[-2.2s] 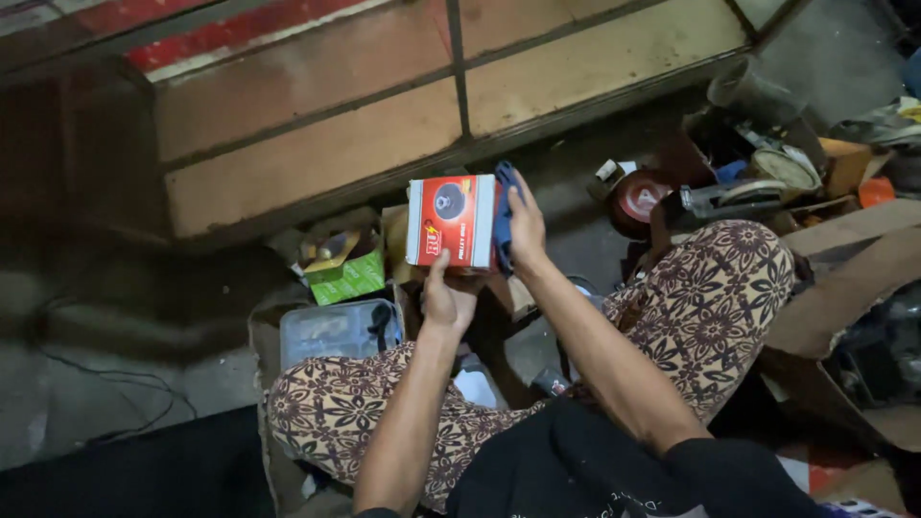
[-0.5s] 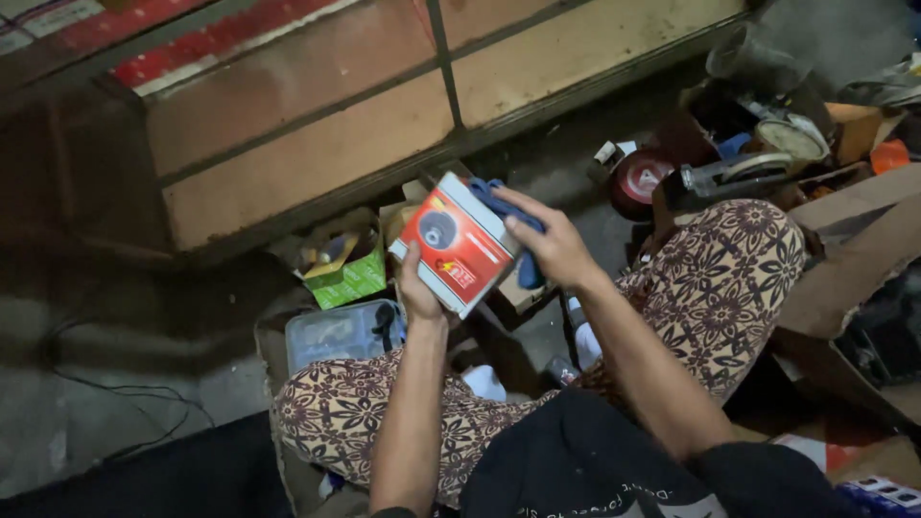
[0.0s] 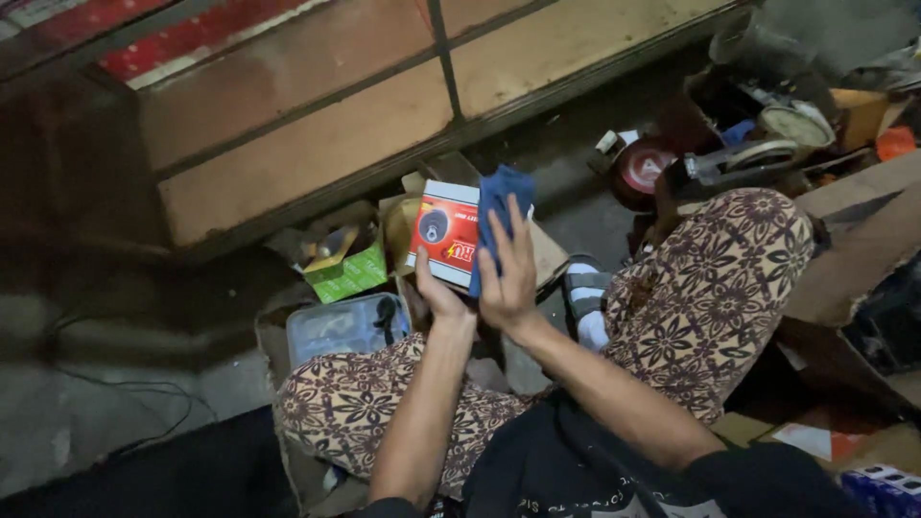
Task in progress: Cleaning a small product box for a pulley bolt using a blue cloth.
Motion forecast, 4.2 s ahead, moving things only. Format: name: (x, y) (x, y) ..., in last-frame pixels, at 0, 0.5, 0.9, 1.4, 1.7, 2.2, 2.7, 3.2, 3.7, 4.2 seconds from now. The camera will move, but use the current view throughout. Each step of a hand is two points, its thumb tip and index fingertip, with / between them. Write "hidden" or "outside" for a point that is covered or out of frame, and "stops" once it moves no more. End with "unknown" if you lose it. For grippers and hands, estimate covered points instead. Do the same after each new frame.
red and white pulley bolt box: (452, 236) (456, 231) (465, 242) (502, 282) (508, 281) (502, 268) (482, 245) (502, 265) (501, 267) (503, 286)
blue cloth: (501, 216) (502, 203) (516, 191) (490, 215) (507, 217) (519, 218) (533, 219) (486, 178) (502, 185) (525, 235)
left hand: (418, 248)/(444, 222) (413, 251)/(435, 225) (414, 250)/(441, 223) (460, 264)/(457, 243) (461, 264)/(456, 230) (424, 243)/(416, 220) (452, 251)/(453, 233) (476, 262)/(476, 241) (470, 258)/(448, 227) (480, 268)/(467, 231)
right hand: (485, 250)/(494, 214) (517, 167)/(501, 168) (520, 147)/(511, 175) (493, 192)/(478, 185) (527, 197)/(508, 210) (535, 233)/(520, 221) (543, 231)/(538, 209) (506, 205)/(489, 174) (522, 210)/(504, 181) (522, 267)/(510, 233)

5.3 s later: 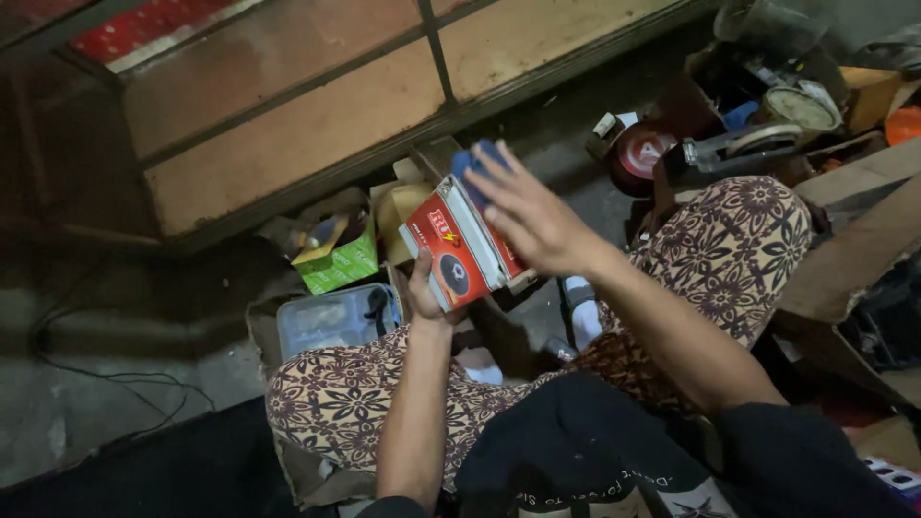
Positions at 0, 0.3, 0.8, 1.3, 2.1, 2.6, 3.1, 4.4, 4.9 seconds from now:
red and white pulley bolt box: (460, 245) (451, 234) (451, 228) (474, 256) (473, 249) (481, 257) (488, 254) (506, 274) (497, 269)
blue cloth: (479, 170) (468, 210) (471, 247) (493, 198) (532, 232) (512, 208) (539, 221) (505, 198) (516, 190)
left hand: (420, 248)/(450, 219) (412, 244)/(444, 217) (405, 251)/(441, 217) (425, 268)/(444, 223) (437, 255)/(441, 210) (451, 258)/(455, 215) (450, 254)/(444, 211) (470, 275)/(453, 230) (466, 264)/(448, 226)
right hand: (490, 215)/(469, 173) (488, 259)/(462, 222) (493, 292)/(462, 252) (493, 185)/(477, 147) (535, 210)/(531, 178) (513, 189)/(499, 160) (546, 244)/(549, 205) (515, 187)/(498, 161) (524, 204)/(519, 167)

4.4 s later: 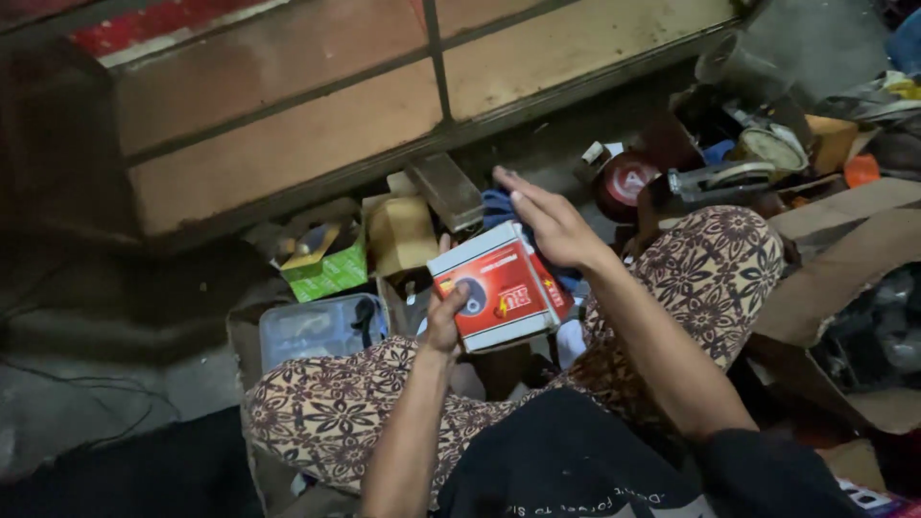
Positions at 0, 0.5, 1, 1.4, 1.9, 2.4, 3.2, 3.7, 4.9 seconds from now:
red and white pulley bolt box: (499, 286) (490, 281) (518, 274) (497, 251) (465, 246) (477, 254) (483, 261) (492, 286) (494, 293)
blue cloth: (504, 211) (515, 205) (553, 225) (552, 238) (506, 247) (479, 260) (507, 210) (502, 215) (529, 256)
left hand: (465, 285)/(449, 240) (461, 273)/(444, 236) (466, 273)/(448, 236) (486, 267)/(454, 244) (467, 263)/(437, 246) (466, 269)/(445, 246) (451, 273)/(464, 252) (460, 281)/(450, 234) (480, 320)/(454, 238)
right hand: (515, 202)/(500, 176) (523, 219)/(519, 183) (538, 239)/(539, 205) (530, 235)/(554, 200) (548, 218)/(552, 188) (487, 296)/(462, 263) (506, 227)/(501, 196) (502, 238)/(494, 214) (521, 279)/(515, 237)

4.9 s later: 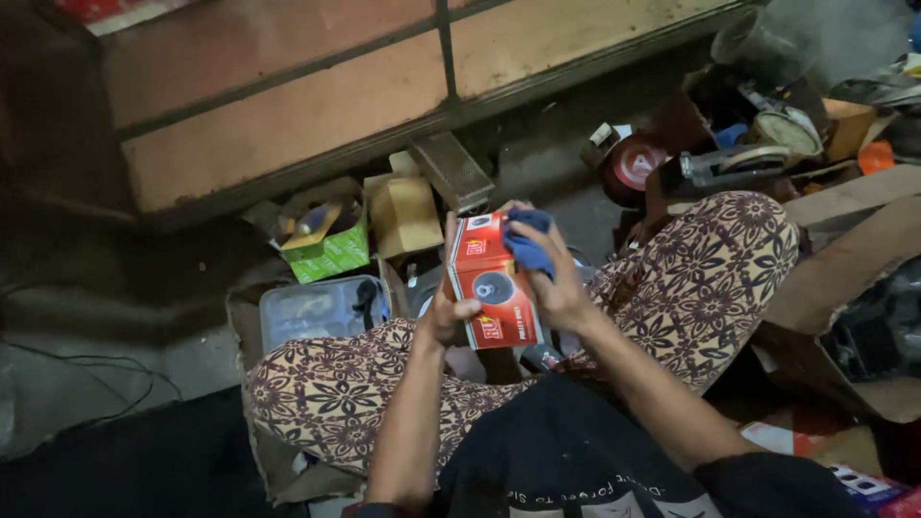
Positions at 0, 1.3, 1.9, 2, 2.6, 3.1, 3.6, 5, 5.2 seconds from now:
red and white pulley bolt box: (492, 281) (455, 257) (444, 262) (439, 259) (470, 274) (469, 263) (458, 249) (445, 251) (454, 247)
blue cloth: (528, 242) (470, 265) (493, 248) (495, 272) (481, 203) (459, 246) (477, 271) (470, 243) (506, 243)
left hand: (478, 307)/(451, 225) (414, 269)/(444, 225) (399, 273)/(422, 221) (393, 272)/(414, 218) (419, 272)/(448, 225) (420, 272)/(452, 232) (425, 264)/(452, 225) (422, 261)/(446, 238) (418, 259)/(437, 224)
right hand: (520, 266)/(514, 222) (471, 305)/(448, 259) (496, 272)/(484, 231) (496, 298)/(484, 258) (476, 215)/(468, 194) (453, 295)/(439, 266) (483, 290)/(467, 273) (478, 257)/(463, 229) (514, 227)/(510, 219)

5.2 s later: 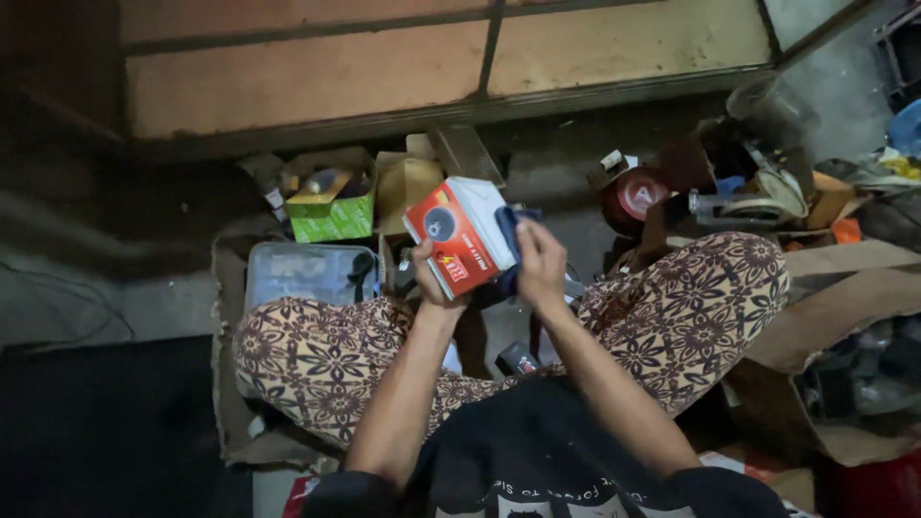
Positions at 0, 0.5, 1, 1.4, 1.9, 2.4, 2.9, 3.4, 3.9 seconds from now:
red and white pulley bolt box: (459, 236) (441, 227) (445, 223) (461, 241) (482, 258) (484, 258) (479, 255) (457, 237) (452, 245)
blue cloth: (511, 242) (469, 246) (539, 233) (524, 247) (524, 228) (519, 232) (512, 213) (482, 255) (457, 215)
left hand: (422, 240)/(445, 209) (413, 240)/(439, 214) (393, 239)/(430, 196) (414, 237)/(454, 207) (439, 244)/(479, 223) (456, 239)/(496, 234) (456, 243)/(492, 229) (435, 234)/(471, 217) (430, 234)/(454, 207)
right hand: (523, 227)/(518, 219) (478, 236)/(471, 218) (569, 211)/(548, 192) (525, 205)/(516, 183) (523, 198)/(517, 192) (516, 205)/(511, 208) (512, 214)/(502, 198) (486, 270)/(470, 249) (466, 228)/(454, 198)

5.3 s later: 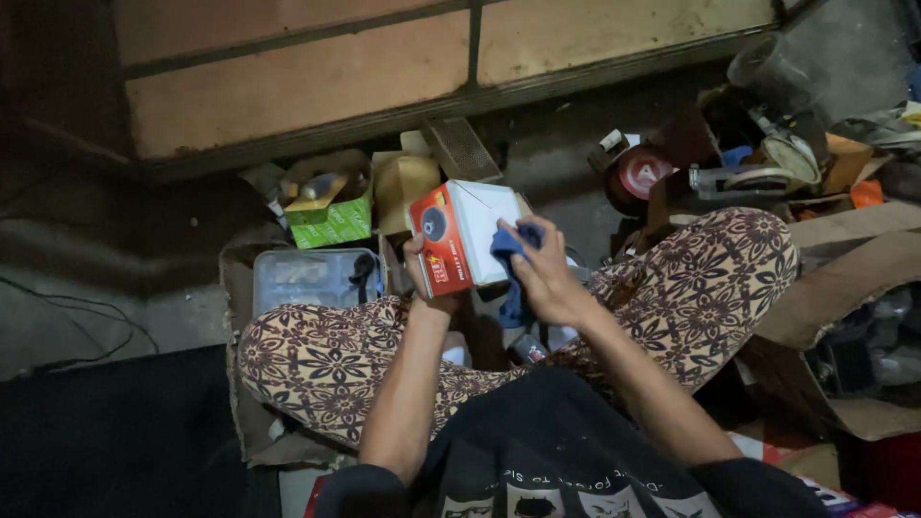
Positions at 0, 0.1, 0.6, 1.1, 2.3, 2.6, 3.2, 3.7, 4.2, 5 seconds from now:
red and white pulley bolt box: (462, 237) (466, 239) (475, 250) (482, 256) (472, 234) (459, 233) (470, 255) (492, 267) (487, 271) (451, 247)
blue cloth: (512, 259) (515, 258) (529, 274) (559, 284) (513, 261) (496, 237) (486, 221) (509, 209) (505, 215) (535, 240)
left hand: (421, 239)/(451, 204) (421, 238)/(451, 203) (425, 244)/(452, 209) (426, 252)/(456, 211) (430, 240)/(462, 205) (438, 238)/(471, 216) (453, 247)/(483, 240) (451, 258)/(475, 229) (441, 259)/(470, 225) (414, 266)/(412, 220)
right hand: (517, 262)/(504, 227) (511, 266)/(504, 230) (518, 266)/(522, 251) (577, 235)/(572, 229) (517, 265)/(518, 246) (494, 229)/(495, 209) (467, 258)/(476, 203) (503, 217)/(503, 207) (496, 225)/(490, 206) (534, 236)/(526, 243)

